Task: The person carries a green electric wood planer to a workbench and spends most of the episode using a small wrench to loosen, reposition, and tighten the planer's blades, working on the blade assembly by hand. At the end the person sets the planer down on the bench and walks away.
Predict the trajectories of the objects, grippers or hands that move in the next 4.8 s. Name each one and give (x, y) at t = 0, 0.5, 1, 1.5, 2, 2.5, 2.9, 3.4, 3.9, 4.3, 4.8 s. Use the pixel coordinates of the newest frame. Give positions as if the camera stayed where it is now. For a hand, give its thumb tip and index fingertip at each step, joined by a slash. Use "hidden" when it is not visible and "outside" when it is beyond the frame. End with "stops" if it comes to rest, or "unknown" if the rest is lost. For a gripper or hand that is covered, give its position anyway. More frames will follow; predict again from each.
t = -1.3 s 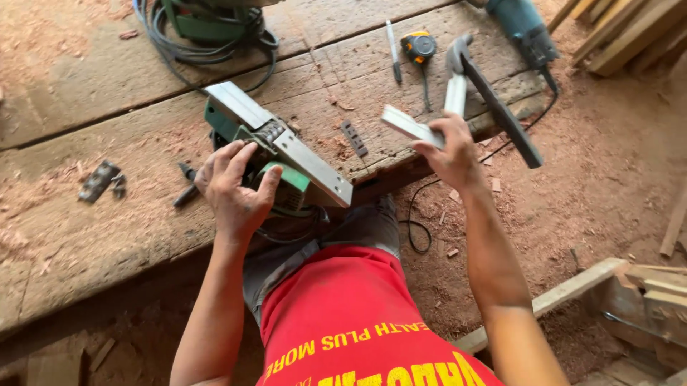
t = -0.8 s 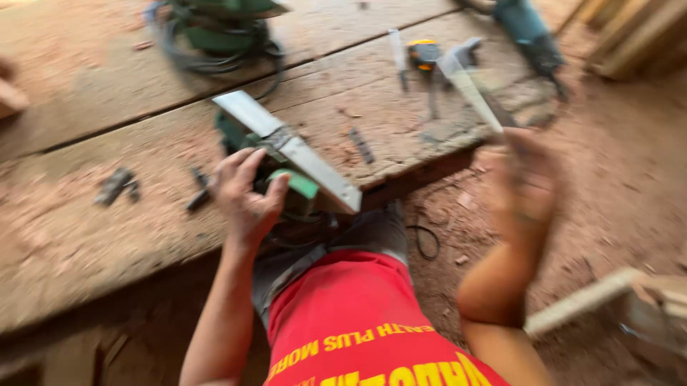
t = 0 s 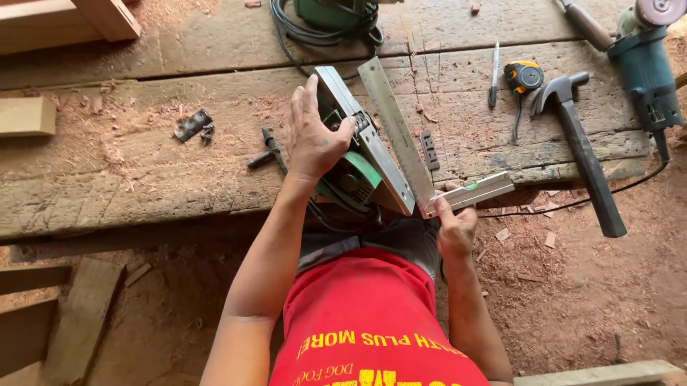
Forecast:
green electric wood planer: (356, 148) (353, 146) (353, 146) (352, 145) (353, 147) (356, 143) (372, 137) (376, 147) (369, 157) (370, 145) (402, 127)
metal try square: (416, 166) (414, 171) (413, 170) (413, 169) (445, 154) (456, 115) (460, 122) stops
left hand: (352, 121)/(309, 76) (355, 129)/(299, 77) (355, 124)/(301, 76) (351, 119)/(302, 77) (348, 118)/(303, 79) (345, 111)/(304, 77) (347, 112)/(309, 79) (360, 133)/(312, 77) (361, 126)/(320, 70) (352, 132)/(304, 78) (384, 127)/(357, 104)
right hand: (440, 199)/(447, 186) (444, 204)/(449, 192) (446, 203)/(447, 195) (445, 202)/(446, 195) (474, 183)/(476, 178) (492, 140)/(493, 166) (497, 154)/(498, 169) (493, 162)/(500, 164) unknown

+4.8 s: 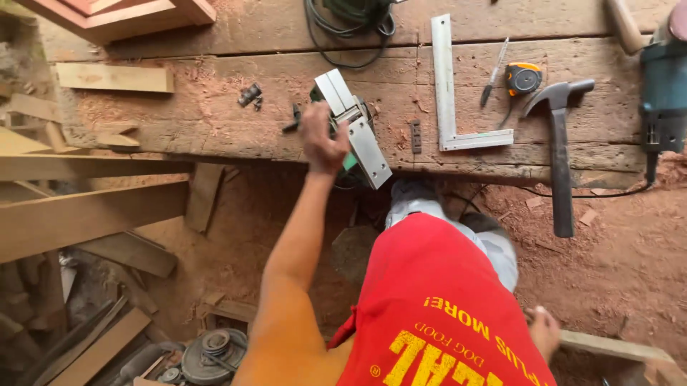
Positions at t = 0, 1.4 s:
green electric wood planer: (350, 129) (402, 149)
left hand: (348, 122)/(329, 105) (600, 202)/(575, 159)
right hand: (536, 304)/(531, 305) outside

